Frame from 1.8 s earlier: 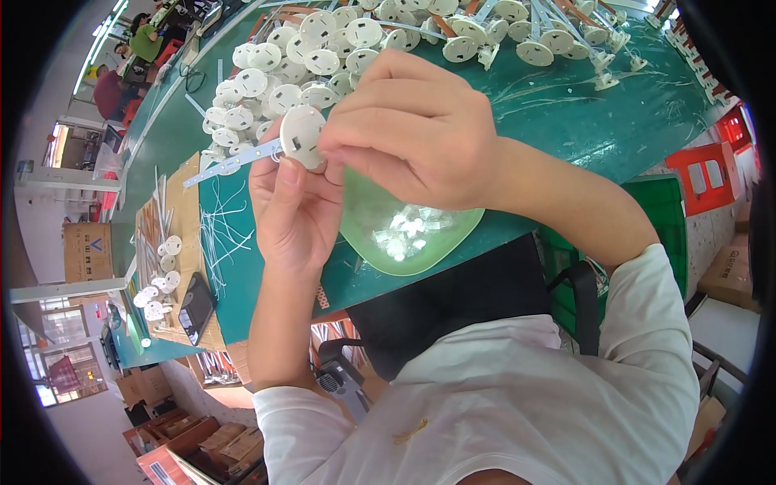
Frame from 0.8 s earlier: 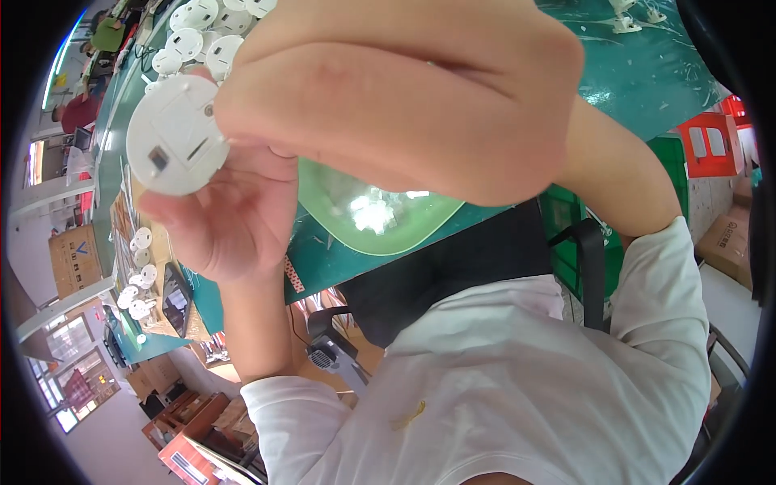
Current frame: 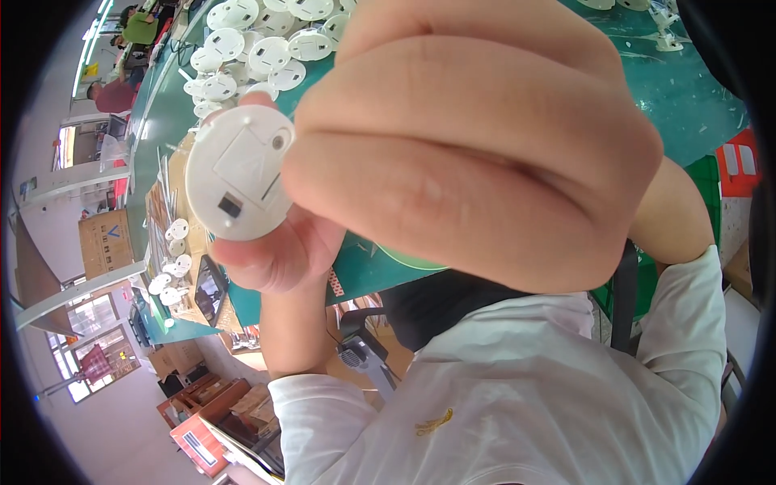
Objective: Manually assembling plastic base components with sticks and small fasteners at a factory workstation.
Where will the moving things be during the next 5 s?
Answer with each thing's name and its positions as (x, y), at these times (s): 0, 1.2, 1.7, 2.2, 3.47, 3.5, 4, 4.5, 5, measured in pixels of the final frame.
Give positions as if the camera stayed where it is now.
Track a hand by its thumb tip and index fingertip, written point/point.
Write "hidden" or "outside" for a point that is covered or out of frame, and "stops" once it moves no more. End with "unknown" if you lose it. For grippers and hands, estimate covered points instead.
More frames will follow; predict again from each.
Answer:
white round base with LED strip: (240, 172) (327, 90) (146, 264) hidden hidden hidden hidden hidden hidden
white round base with LED strip: hidden (201, 97) (201, 97) (201, 97) (217, 101) (219, 96) (250, 53) (347, 105) (332, 113)
left hand: (208, 278)/(224, 110) (347, 124)/(312, 75) (144, 258)/(151, 251) (152, 282)/(152, 290) (221, 104)/(216, 87) (221, 104)/(217, 88) (230, 71)/(214, 44) (334, 125)/(321, 83) (330, 120)/(325, 91)
right hand: (363, 154)/(356, 148) (374, 105)/(346, 110) (360, 106)/(349, 105) (376, 89)/(372, 92) (366, 114)/(371, 110) (367, 112)/(373, 107) (347, 78)/(339, 64) (368, 122)/(362, 91) (362, 105)/(349, 95)

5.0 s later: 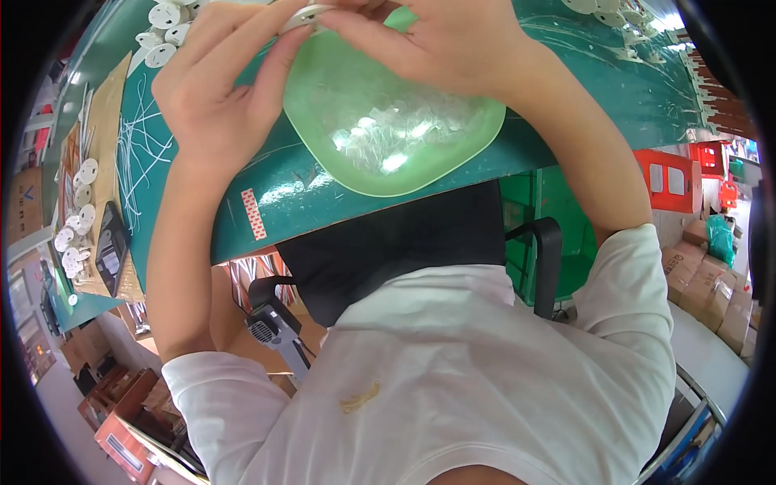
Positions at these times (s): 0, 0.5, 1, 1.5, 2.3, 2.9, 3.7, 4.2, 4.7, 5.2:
white round base with LED strip: (308, 17) (314, 16) (298, 38) (255, 12) (258, 31) (264, 47) (262, 58) (265, 57) (248, 9) (271, 25)
small clear plastic tab: hidden hidden hidden hidden (314, 12) (314, 4) (304, 25) (309, 21) (296, 14) hidden
left hand: (300, 27)/outside (294, 33)/outside (301, 43)/outside (283, 23)/outside (298, 32)/outside (292, 37)/outside (294, 45)/(290, 7) (289, 52)/(290, 6) (233, 51)/outside (282, 66)/outside
right hand: (346, 14)/outside (335, 19)/outside (341, 14)/outside (385, 67)/(369, 46) (341, 13)/(343, 1) (345, 33)/(334, 14) (338, 26)/(328, 11) (343, 22)/(336, 8) (325, 32)/(350, 10) (356, 48)/(333, 17)

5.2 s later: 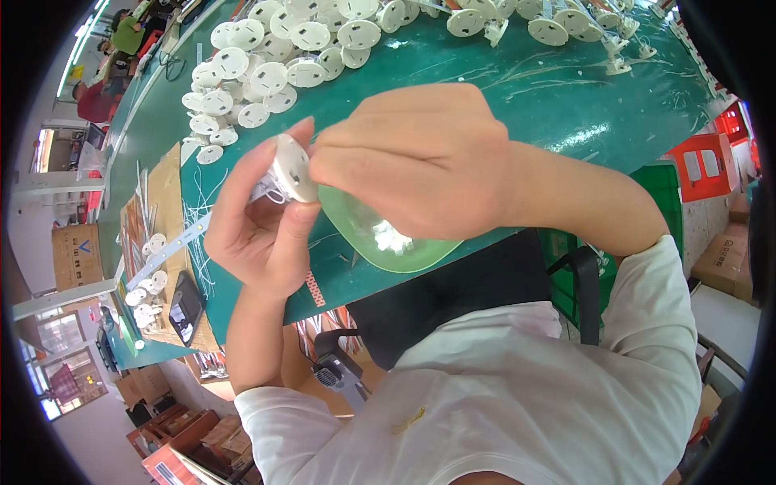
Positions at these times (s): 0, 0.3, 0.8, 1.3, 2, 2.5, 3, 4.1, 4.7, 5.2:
white round base with LED strip: (295, 169) (308, 137) (105, 273) hidden hidden hidden hidden hidden hidden hidden
white round base with LED strip: hidden hidden (156, 123) (156, 123) (177, 94) (152, 91) (86, 169) (327, 152) (305, 150) (206, 145)
left hand: (312, 200)/(262, 133) (314, 162)/(295, 112) (113, 267)/(107, 261) (127, 295)/(117, 294) (199, 94)/(194, 85) (187, 90)/(174, 91) (229, 103)/(202, 89) (347, 155)/(345, 107) (318, 141)/(314, 97) (265, 105)/(245, 85)
right hand: (360, 175)/(334, 167) (347, 150)/(320, 137) (354, 138)/(350, 136) (352, 141)/(350, 142) (363, 164)/(364, 159) (356, 162)/(362, 158) (349, 102)/(346, 84) (343, 150)/(338, 132) (333, 137)/(323, 121) (388, 193)/(372, 184)

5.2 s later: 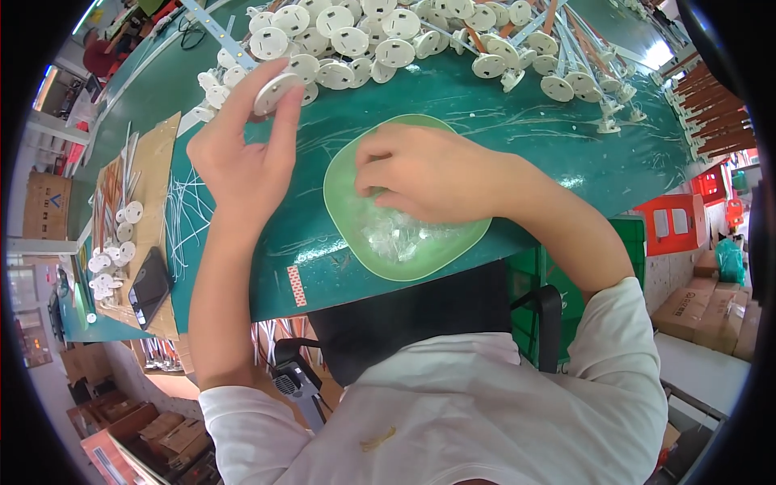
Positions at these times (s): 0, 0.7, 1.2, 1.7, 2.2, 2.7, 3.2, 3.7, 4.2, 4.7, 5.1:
white round base with LED strip: (278, 93) (315, 104) (329, 120) (329, 123) (330, 108) (354, 101) (366, 95) (373, 106) (357, 96) (47, 213) hidden
small clear plastic tab: hidden hidden (354, 107) (356, 115) (366, 87) (349, 139) (344, 125) hidden hidden hidden hidden
left hand: (297, 90)/(286, 63) (341, 120)/(331, 75) (346, 126)/(346, 89) (339, 126)/(331, 92) (301, 117)/(313, 61) (314, 148)/(286, 69) (323, 138)/(283, 62) (334, 158)/(300, 83) (332, 143)/(310, 75) (70, 174)/(79, 170) (99, 197)/(85, 180)
right hand: (387, 203)/(374, 191) (378, 121)/(373, 100) (378, 114)/(375, 87) (380, 122)/(365, 103) (391, 90)/(384, 80) (378, 139)/(376, 119) (372, 133)/(364, 119) (371, 133)/(372, 124) (368, 120)/(361, 113) (405, 99)/(397, 84) (396, 140)/(388, 130)

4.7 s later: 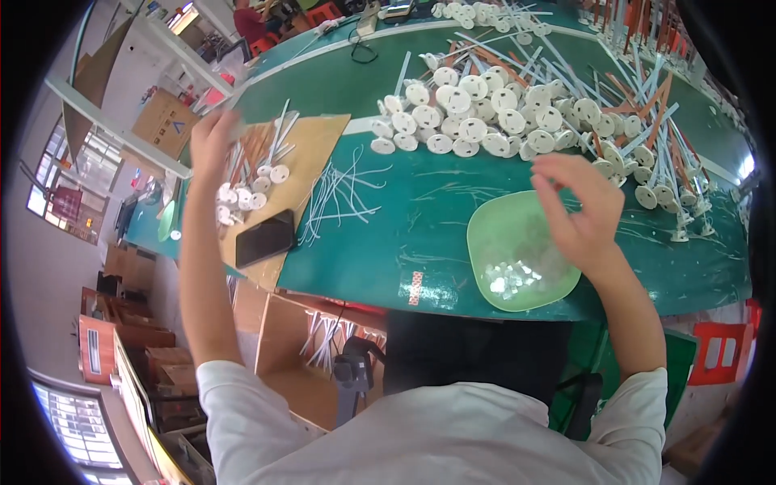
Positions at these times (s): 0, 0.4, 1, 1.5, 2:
white round base with LED strip: hidden hidden (335, 114) (507, 172) (500, 193)
left hand: (231, 112)/(237, 114) (244, 146)/(235, 126) (343, 128)/(341, 116) (488, 180)/(498, 136) (491, 200)/(518, 166)
right hand: (543, 180)/(541, 168) (528, 207)/(527, 198) (517, 203)/(520, 195) (520, 188)/(531, 157) (513, 199)/(517, 187)

